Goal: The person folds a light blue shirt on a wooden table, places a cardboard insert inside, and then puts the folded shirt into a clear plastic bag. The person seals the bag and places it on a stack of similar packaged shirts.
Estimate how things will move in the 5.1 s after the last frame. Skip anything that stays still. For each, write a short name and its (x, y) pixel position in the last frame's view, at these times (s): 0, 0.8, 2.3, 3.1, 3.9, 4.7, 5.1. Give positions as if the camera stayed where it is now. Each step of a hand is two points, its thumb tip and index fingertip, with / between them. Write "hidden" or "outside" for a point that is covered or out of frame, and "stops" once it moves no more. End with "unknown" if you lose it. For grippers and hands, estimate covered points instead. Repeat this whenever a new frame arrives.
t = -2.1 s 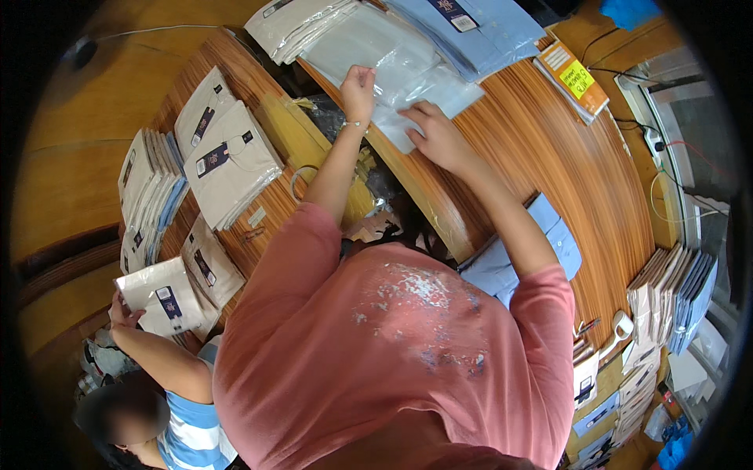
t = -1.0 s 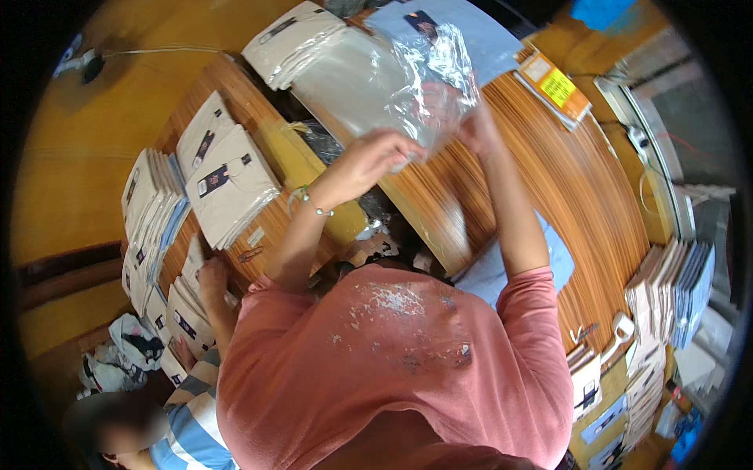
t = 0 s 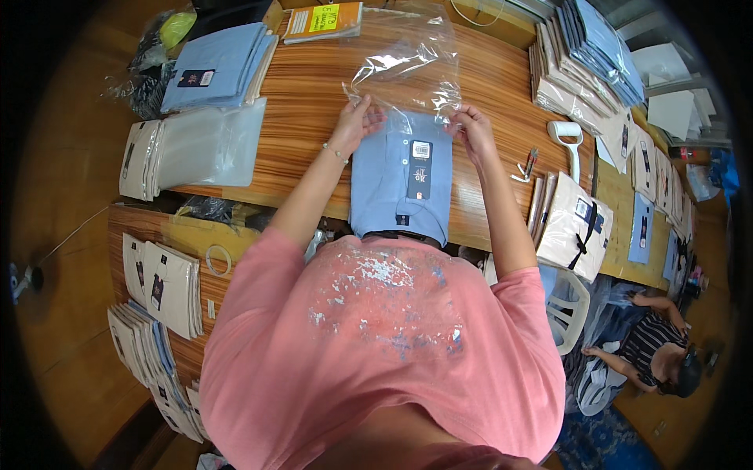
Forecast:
folded light blue shirt: (401, 175) (401, 175) (401, 175) (396, 175) (405, 138) (409, 98) (428, 111)
clear plastic bag: (405, 68) (404, 73) (412, 109) (396, 171) (403, 151) (403, 104) (423, 126)
left hand: (371, 101)/(377, 102) (363, 109)/(362, 109) (366, 156)/(368, 146) (353, 221)/(351, 218) (357, 181)/(350, 167) (394, 122)/(390, 116) (414, 203)/(423, 198)
right hand: (456, 111)/(454, 107) (443, 122)/(443, 119) (448, 171)/(452, 154) (434, 227)/(433, 214) (436, 191)/(438, 188) (446, 161)/(458, 148) (455, 160)/(457, 147)

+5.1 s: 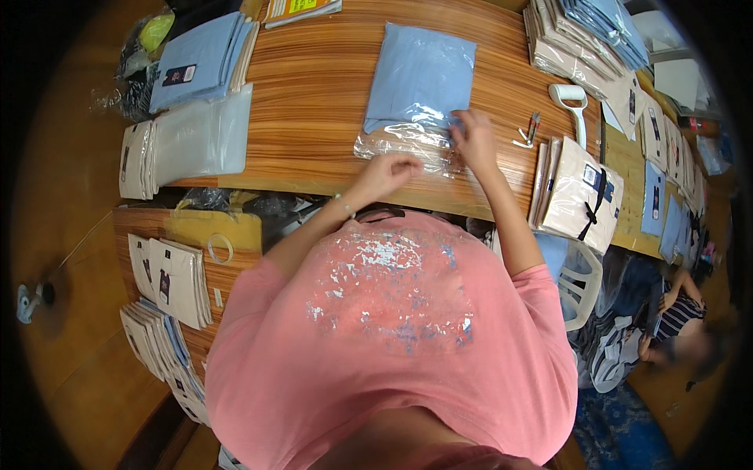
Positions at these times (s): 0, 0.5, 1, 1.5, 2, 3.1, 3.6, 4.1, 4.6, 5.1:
left hand: (413, 173)/(422, 168) (408, 156)/(419, 141) (420, 143)/(434, 130) (393, 176)/(410, 170) (431, 141)/(445, 130) (427, 146)/(448, 139) stops
right hand: (454, 127)/(455, 114) (434, 123)/(427, 107) (439, 116)/(425, 94) (418, 145)/(416, 126) (381, 157)/(380, 151) (430, 164)/(428, 156) (430, 172)/(430, 166) (430, 199)/(429, 191) (450, 205)/(446, 194) (460, 208)/(452, 197)

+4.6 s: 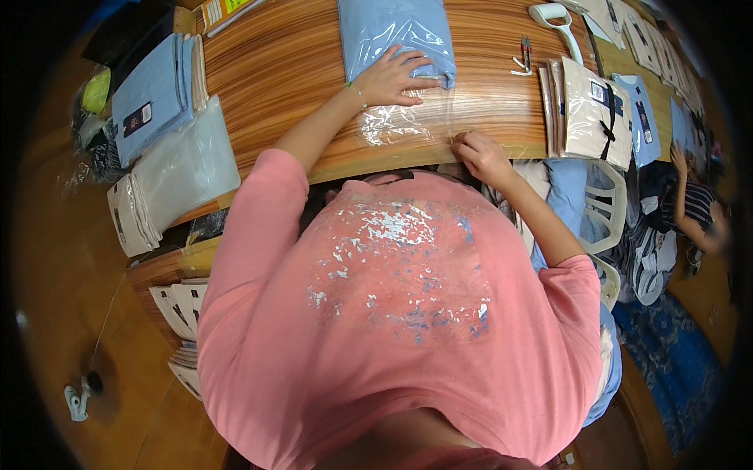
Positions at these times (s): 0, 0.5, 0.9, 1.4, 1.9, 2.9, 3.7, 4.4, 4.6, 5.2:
folded light blue shirt: (397, 34) (396, 39) (388, 43) (390, 41) (375, 82) (375, 78) (370, 80) stops
clear plastic bag: (399, 51) (399, 56) (395, 64) (391, 54) (366, 89) (368, 85) (426, 35) (429, 101) (412, 120) (383, 139)
left hand: (420, 99)/(438, 84) (418, 101)/(439, 85) (423, 116)/(425, 99) (370, 90)/(357, 61) (309, 115)/(295, 110) (319, 104)/(325, 110) (326, 80)/(322, 56) (453, 132)/(444, 104) (430, 144)/(408, 120) (403, 157)/(390, 135)
right hand: (464, 152)/(457, 143) (476, 153)/(465, 144) (456, 80)/(459, 78) (411, 73)/(399, 71) (441, 68)/(440, 68) (457, 40)/(454, 48) (431, 85)/(420, 87) (408, 99)/(396, 110) (401, 105)/(395, 115) (375, 143)/(364, 145)

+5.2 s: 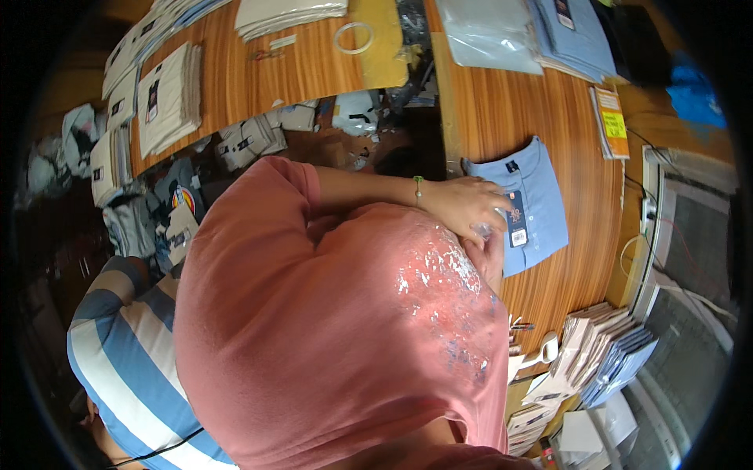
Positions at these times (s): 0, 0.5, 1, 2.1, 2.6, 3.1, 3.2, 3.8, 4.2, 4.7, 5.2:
clear plastic bag: (494, 223) (493, 111) (511, 191) (498, 260) (495, 340) (426, 328) (416, 325) (446, 309) (477, 291) (523, 261) (408, 19)
left hand: (480, 240)/(500, 232) (513, 133)/(502, 123) (522, 167)/(517, 185) (536, 259)/(504, 283) (536, 275)/(501, 291) (522, 311)/(518, 303) (527, 303)/(524, 296) (535, 241)/(532, 241) (528, 189)/(526, 185) (519, 263)/(552, 256) (420, 34)/(415, 20)
right hand: (491, 215)/(483, 200) (506, 218)/(503, 204) (483, 211)/(514, 196) (501, 251)/(514, 254) (504, 332)/(512, 330) (435, 339)/(414, 332) (420, 333)/(401, 327) (413, 289)/(412, 290) (419, 291)/(423, 287) (535, 268)/(540, 256) (510, 199)/(506, 188)

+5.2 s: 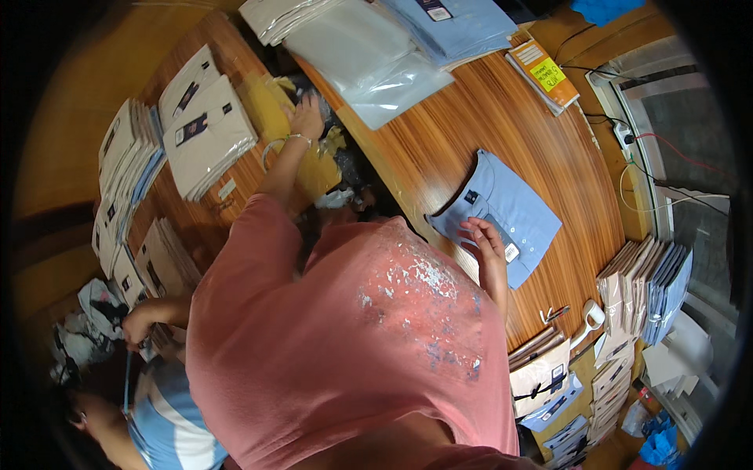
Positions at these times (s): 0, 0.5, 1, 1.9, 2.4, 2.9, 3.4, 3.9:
clear plastic bag: hidden hidden (372, 61) (298, 24) (525, 139) (537, 241) (560, 218) (548, 210)
left hand: (331, 110)/(319, 98) (306, 130)/(303, 126) (342, 72)/(327, 77) (312, 25)/(306, 5) (496, 182)/(520, 187) (492, 174)/(505, 167) (470, 214)/(475, 191) (507, 199)/(505, 198)
right hand: (479, 232)/(472, 221) (476, 241)/(472, 232) (475, 228)/(472, 218) (447, 211)/(446, 202) (544, 208)/(542, 199) (521, 285)/(518, 279) (547, 263)/(545, 260) (546, 269)/(541, 259)

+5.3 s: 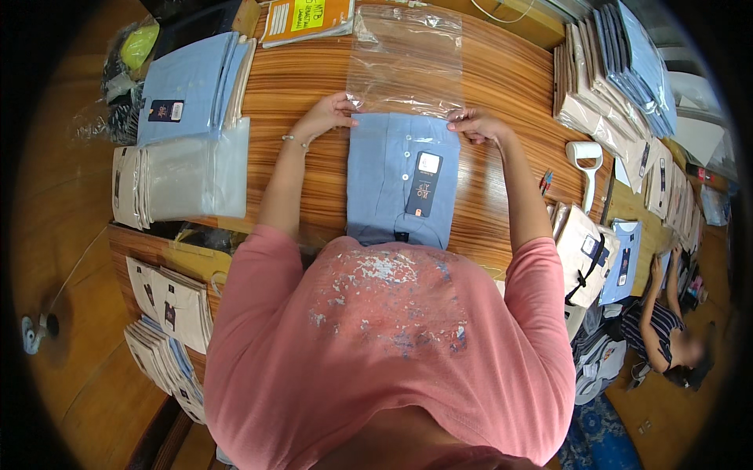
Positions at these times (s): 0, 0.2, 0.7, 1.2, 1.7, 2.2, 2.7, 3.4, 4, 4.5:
folded light blue shirt: (404, 179) (404, 179) (404, 179) (404, 179) (392, 187) (397, 156) (394, 136) (435, 123) (437, 126) (436, 119)
clear plastic bag: (406, 65) (402, 63) (404, 92) (397, 166) (392, 185) (396, 166) (393, 152) (429, 148) (431, 145) (430, 138)
left hand: (360, 116)/(361, 105) (359, 110)/(359, 98) (358, 157)/(360, 139) (352, 233)/(357, 219) (344, 245)/(344, 243) (348, 212)/(345, 209) (394, 195)/(399, 159) (438, 224)/(454, 228) (416, 211)/(424, 192) (419, 211)/(425, 186)
right hand: (448, 126)/(448, 124) (447, 126)/(447, 123) (451, 165)/(450, 163) (434, 244)/(433, 241) (436, 247)/(440, 250) (438, 213)/(444, 219) (427, 198)/(424, 197) (473, 173)/(486, 157) (434, 181)/(429, 167) (431, 172)/(428, 154)

